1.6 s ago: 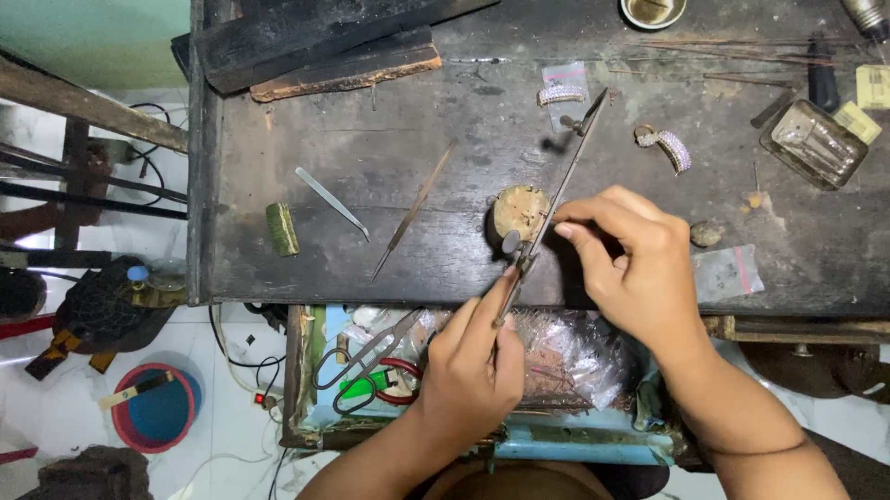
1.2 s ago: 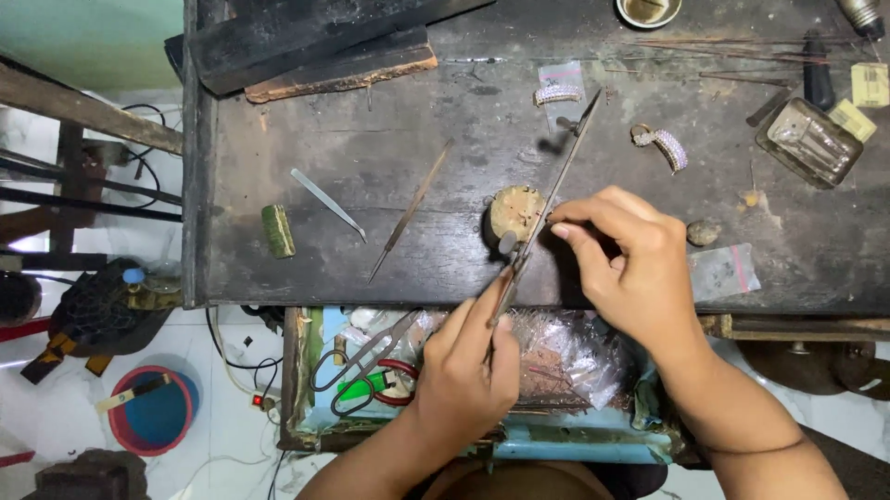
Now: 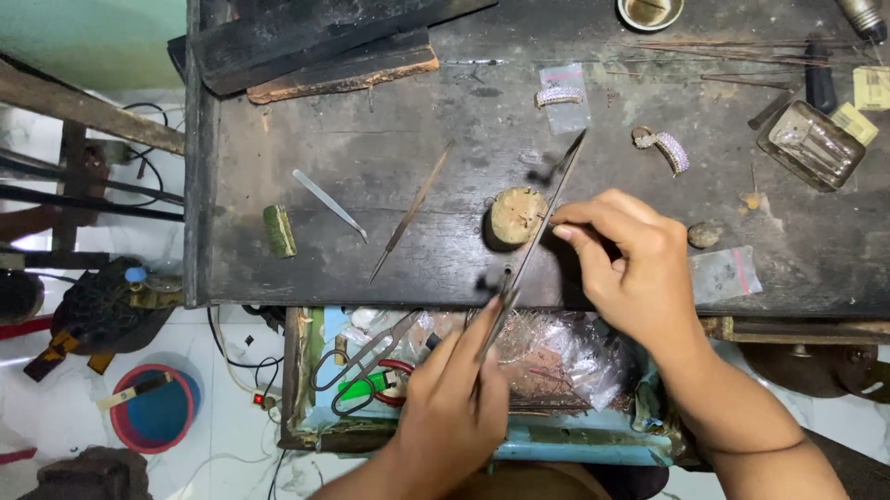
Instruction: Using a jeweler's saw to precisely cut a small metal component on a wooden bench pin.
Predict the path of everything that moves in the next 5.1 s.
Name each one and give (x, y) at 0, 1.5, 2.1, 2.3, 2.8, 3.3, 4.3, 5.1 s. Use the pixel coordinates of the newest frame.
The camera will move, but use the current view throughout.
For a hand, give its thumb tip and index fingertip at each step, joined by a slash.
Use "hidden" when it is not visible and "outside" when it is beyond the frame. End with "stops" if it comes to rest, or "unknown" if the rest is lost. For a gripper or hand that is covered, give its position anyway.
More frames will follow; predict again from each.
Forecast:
jeweler's saw with green handle: (523, 264) (529, 259) (548, 231) (540, 243) (448, 261) (312, 220) (297, 219) (297, 219)
curved silver tweezers: (331, 204) (331, 204) (331, 204) (331, 204) (331, 204) (331, 204) (413, 230) (458, 197)
thin copper rod: (548, 222) (549, 221) (553, 221) (553, 217) (570, 209) (566, 219) (585, 202) (567, 209)
left hand: (490, 354)/(495, 305) (485, 355)/(494, 298) (494, 331)/(507, 275) (487, 338)/(503, 285) (435, 336)/(438, 301) (333, 280)/(325, 254) (393, 184)/(387, 158) (485, 196)/(501, 192)
right hand: (563, 223)/(553, 227) (563, 224)/(553, 226) (568, 224)/(557, 229) (564, 221)/(561, 225) (592, 215)/(580, 214) (593, 228)/(581, 220) (596, 196)/(590, 202) (575, 206)/(573, 210)

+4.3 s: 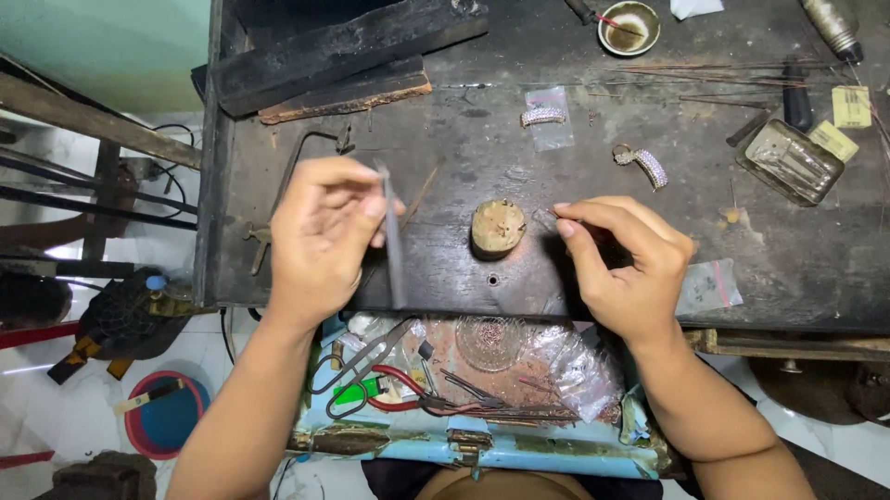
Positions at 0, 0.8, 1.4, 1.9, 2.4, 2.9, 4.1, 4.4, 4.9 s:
curved silver tweezers: (392, 236) (433, 205) (454, 212) (460, 199) (456, 195) (446, 190) (478, 267) (479, 272) (399, 221)
thin copper rod: (555, 212) (538, 219) stops
left hand: (375, 194)/(371, 171) (461, 206)/(478, 203) (475, 217)/(475, 210) (482, 210)/(486, 204) (485, 207)/(489, 199) (475, 199)/(481, 194) (502, 293)/(508, 287) (486, 312)/(477, 310) (415, 301)/(418, 282)
right hand: (565, 207)/(558, 212) (546, 216)/(543, 219) (547, 219)/(539, 222) (542, 221)/(536, 222) (541, 221)/(533, 224) (541, 221)/(536, 222) (546, 218)/(540, 220) (542, 218)/(536, 220) (543, 212)/(535, 212)

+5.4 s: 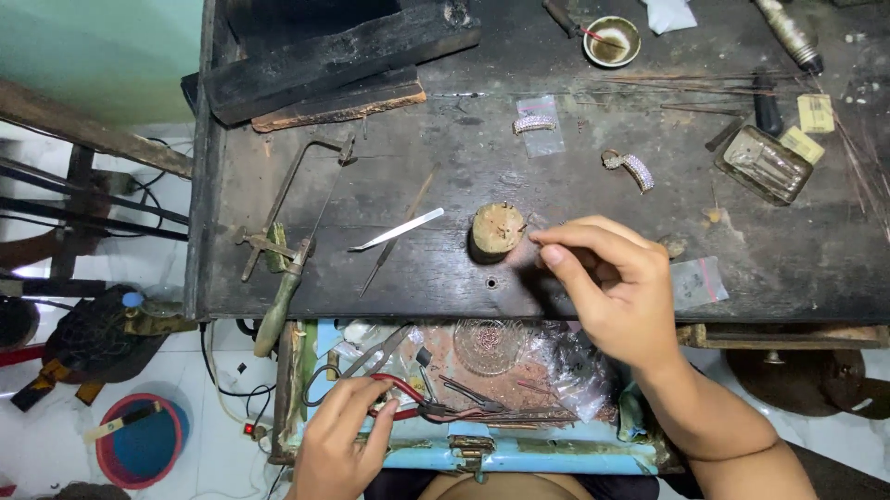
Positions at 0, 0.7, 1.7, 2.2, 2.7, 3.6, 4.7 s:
slim flat metal file: (396, 233) (385, 258) (501, 272) (519, 222) (507, 254) (520, 216) (381, 240)
thin copper rod: (537, 243) (538, 309) (527, 228) stops
left hand: (393, 406)/(391, 384) (349, 320)/(351, 288) (476, 328)/(484, 291) (491, 283)/(507, 252) (482, 311)/(492, 278) (494, 274)/(510, 241) (379, 276)/(370, 257)
right hand: (548, 245)/(536, 243) (547, 278)/(535, 265) (536, 230)/(532, 227) stops

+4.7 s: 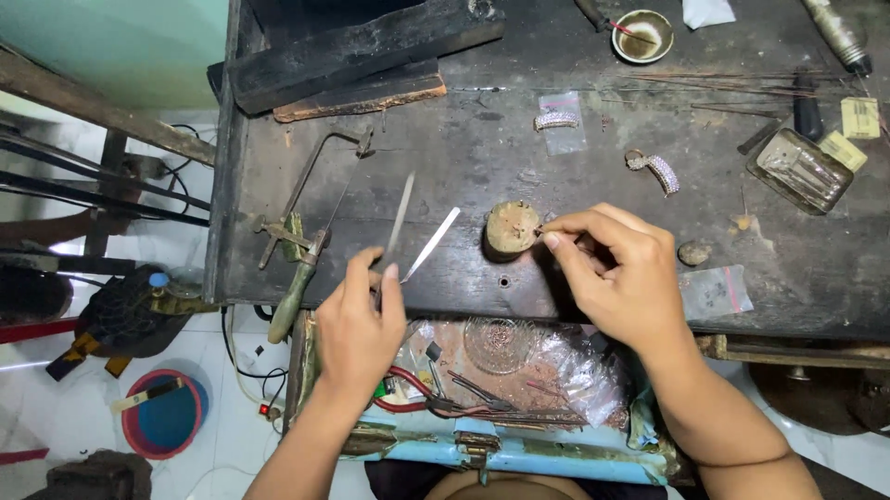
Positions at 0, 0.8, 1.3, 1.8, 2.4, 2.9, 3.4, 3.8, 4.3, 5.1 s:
jeweler's saw with green handle: (309, 226) (294, 248) (530, 290) (516, 283) (513, 289) (520, 259) (529, 251) (514, 282) (509, 291) (511, 283)
thin copper rod: (540, 232) (537, 218) (533, 211) (531, 211) (533, 211) (540, 232) stops
left hand: (391, 272)/(383, 252) (355, 339)/(365, 304) (480, 382)/(488, 332) (484, 374)/(490, 313) (479, 378)/(482, 331) (490, 341)/(492, 299) (492, 331)/(500, 289) (480, 374)/(482, 321) (481, 382)/(478, 330) (483, 370)/(479, 322)
right hand: (550, 234)/(549, 235) (549, 223)/(544, 221) (553, 213)/(545, 213) (554, 213)/(552, 217) (553, 213)/(552, 219) (552, 237)/(547, 234) (548, 231)/(545, 233) stops

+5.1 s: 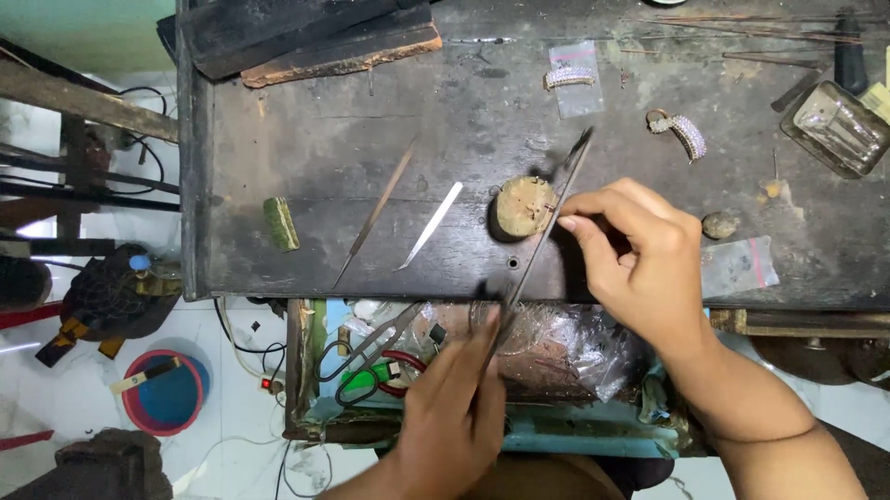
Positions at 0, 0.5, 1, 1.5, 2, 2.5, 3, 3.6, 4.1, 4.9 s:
jeweler's saw with green handle: (526, 272) (518, 280) (524, 271) (537, 245) (551, 221) (550, 227) (531, 265) (540, 238) (549, 222) (542, 232)
left hand: (496, 367)/(492, 317) (491, 377)/(496, 325) (493, 373)/(494, 317) (501, 343)/(508, 288) (501, 319)/(517, 265) (497, 329)/(511, 274) (488, 366)/(496, 310) (494, 336)/(506, 281) (501, 321)/(514, 268) (492, 331)/(506, 276)

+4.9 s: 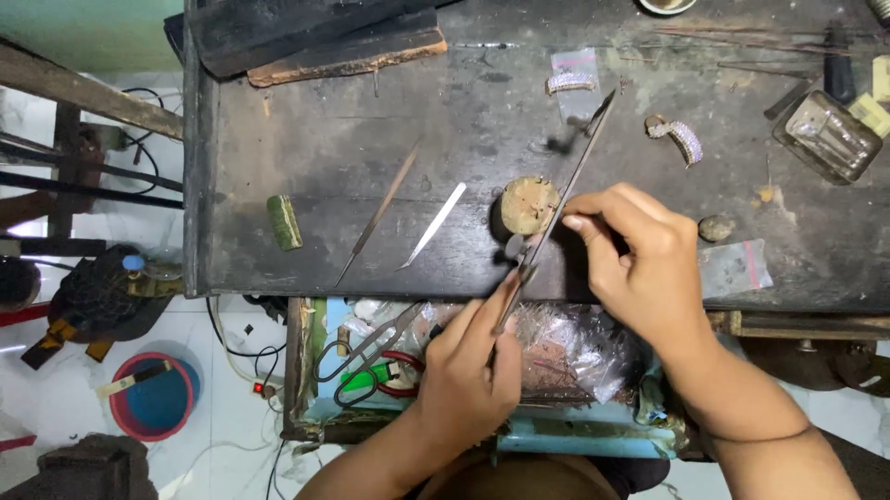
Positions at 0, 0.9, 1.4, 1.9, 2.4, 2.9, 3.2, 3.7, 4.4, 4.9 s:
jeweler's saw with green handle: (548, 231) (465, 279) (440, 253) (469, 282) (541, 269) (544, 257) (540, 265) (545, 246) (540, 251) (526, 274)
thin copper rod: (559, 212) (604, 215) (544, 296) (584, 225) (553, 190) (551, 188) (551, 188) (580, 217) (560, 212) (559, 212)
left hand: (498, 328)/(513, 273) (459, 351)/(461, 317) (442, 341)/(442, 311) (458, 360)/(459, 327) (494, 372)/(497, 317) (503, 365)/(501, 304) (494, 367)/(501, 310) (499, 343)/(511, 293) (497, 352)/(507, 300) (498, 378)/(497, 323)
right hand: (577, 213)/(567, 221) (616, 214)/(616, 220) (540, 299)/(540, 294) (606, 226)/(596, 227) (572, 188)/(583, 205) (575, 188)/(573, 201) (577, 190)/(566, 195) (575, 216)/(575, 216) stops

